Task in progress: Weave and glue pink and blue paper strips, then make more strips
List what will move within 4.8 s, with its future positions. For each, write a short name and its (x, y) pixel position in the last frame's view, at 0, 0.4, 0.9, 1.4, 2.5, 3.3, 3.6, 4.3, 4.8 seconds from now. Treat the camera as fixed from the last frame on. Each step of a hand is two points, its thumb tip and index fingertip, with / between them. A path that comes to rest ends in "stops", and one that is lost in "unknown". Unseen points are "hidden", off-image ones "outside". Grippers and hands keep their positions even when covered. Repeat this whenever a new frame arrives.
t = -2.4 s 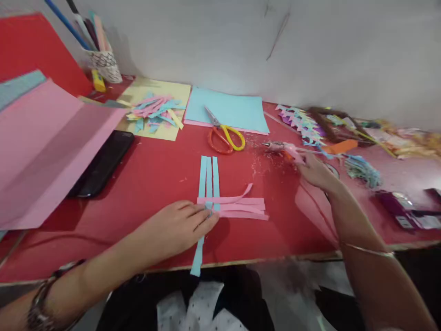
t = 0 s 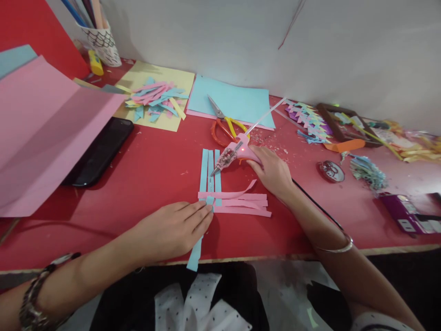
pink hot glue gun: (240, 150) (247, 144) (277, 147) stops
pink and blue paper strip weave: (215, 197) (215, 197) (216, 197) (218, 196) (215, 191) (212, 186) stops
left hand: (196, 220)/(211, 217) (195, 221)/(211, 218) (196, 208)/(211, 211) (217, 174)/(212, 170) (210, 153)/(203, 153) (209, 149)/(204, 152) (209, 150)/(203, 153) (208, 151)/(203, 153) (193, 170)/(201, 171)
right hand: (249, 160)/(246, 149) (249, 159)/(253, 145) (273, 157)/(278, 156) (275, 153)/(274, 151) (253, 171)/(242, 170) (223, 191)/(209, 191) (221, 193)/(208, 191) (221, 194)/(208, 186) (216, 195)/(207, 180)

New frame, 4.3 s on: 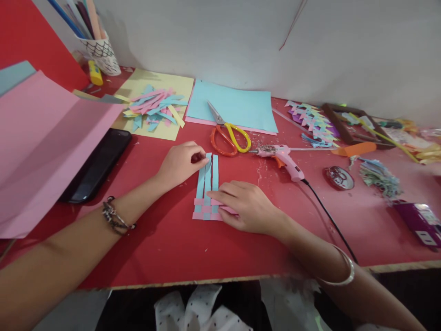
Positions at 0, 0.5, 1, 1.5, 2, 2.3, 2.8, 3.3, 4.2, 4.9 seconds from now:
left hand: (207, 160)/(202, 163) (191, 182)/(199, 181) (193, 222)/(200, 209) (191, 229)/(200, 213) (189, 253)/(208, 219) (187, 265)/(207, 219) (192, 269)/(206, 221) (190, 262)/(208, 219) (191, 259)/(207, 219) (192, 263)/(207, 220)
right hand: (220, 207)/(207, 198) (216, 208)/(206, 191) (208, 207)/(206, 186) (208, 201)/(206, 181) (216, 226)/(212, 195) (219, 217)/(218, 201) (247, 195)/(248, 203) (246, 200)/(247, 213) (256, 194)/(252, 194) (239, 223)/(238, 216)

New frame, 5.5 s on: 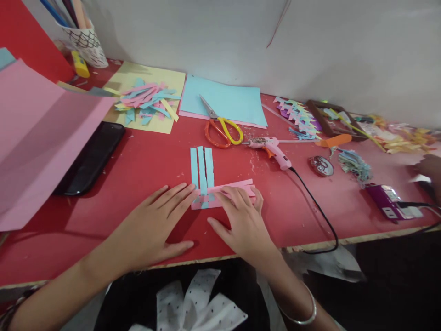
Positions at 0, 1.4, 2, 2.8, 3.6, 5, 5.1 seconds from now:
left hand: (192, 240)/(196, 196) (191, 243)/(197, 196) (193, 242)/(200, 198) (199, 254)/(201, 202) (197, 250)/(200, 201) (201, 249)/(201, 201) (200, 250)/(201, 200)
right hand: (212, 214)/(210, 196) (216, 202)/(210, 197) (226, 203)/(222, 192) (230, 211)/(231, 210) (227, 214)/(218, 202) (215, 206)/(211, 198) (213, 206)/(211, 198)

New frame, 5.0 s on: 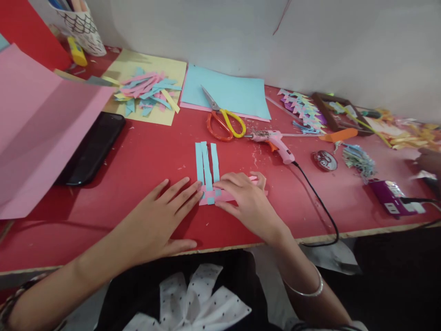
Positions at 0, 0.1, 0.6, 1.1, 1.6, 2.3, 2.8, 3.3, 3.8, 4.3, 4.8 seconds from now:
left hand: (202, 240)/(202, 193) (202, 240)/(202, 193) (202, 238)/(203, 196) (201, 240)/(203, 196) (200, 242)/(203, 198) (203, 241)/(208, 201) (202, 242)/(207, 203) (201, 243)/(206, 204) (204, 242)/(207, 205) (209, 214)/(209, 203) (208, 206)/(207, 203)
right hand: (216, 199)/(213, 191) (215, 198)/(212, 191) (213, 202)/(214, 184) (213, 201)/(211, 188) (215, 201)/(212, 190) (227, 204)/(222, 187) (224, 203)/(217, 188) (220, 202)/(212, 189) (222, 201)/(215, 189) (231, 205)/(230, 200) (228, 203)/(221, 197)

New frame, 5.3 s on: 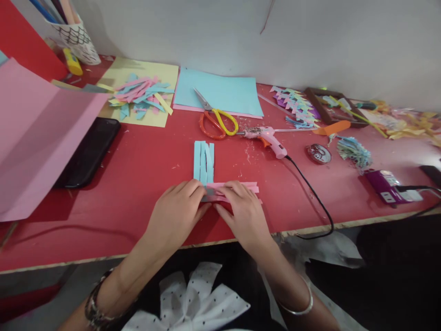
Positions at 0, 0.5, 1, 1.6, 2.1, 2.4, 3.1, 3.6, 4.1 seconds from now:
pink hot glue gun: (267, 135) (267, 135) (267, 135) (267, 134) (282, 128) (259, 166) (248, 177) (254, 179) (258, 180)
left hand: (201, 201)/(201, 201) (205, 197)/(202, 200) (208, 195)/(203, 199) (195, 192)/(195, 194) (191, 190)/(199, 195) stops
right hand: (219, 200)/(214, 192) (219, 197)/(210, 189) (217, 189)/(209, 192) (269, 147)/(273, 146) (284, 145)/(281, 145) (257, 188)/(263, 174) (251, 194)/(254, 179) (258, 194)/(259, 178) (262, 195)/(261, 179)

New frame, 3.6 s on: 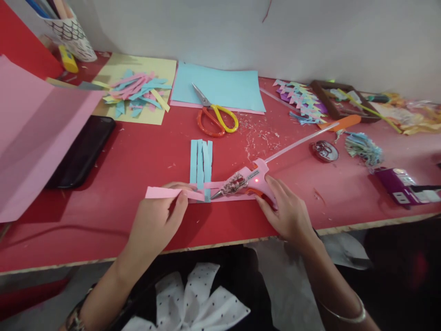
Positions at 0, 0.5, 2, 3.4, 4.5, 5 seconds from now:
pink hot glue gun: (254, 178) (258, 180) (297, 182) (291, 181) (297, 144) (271, 148)
left hand: (183, 191)/(198, 197) (183, 191)/(197, 196) (183, 192)/(197, 198) (184, 193)/(197, 198) (183, 192)/(194, 196) (200, 203)/(198, 196)
right hand: (258, 195)/(259, 178) (262, 195)/(262, 179) (297, 198)/(300, 182) (295, 198)/(298, 181) (288, 164)/(297, 150) (193, 204)/(195, 169)

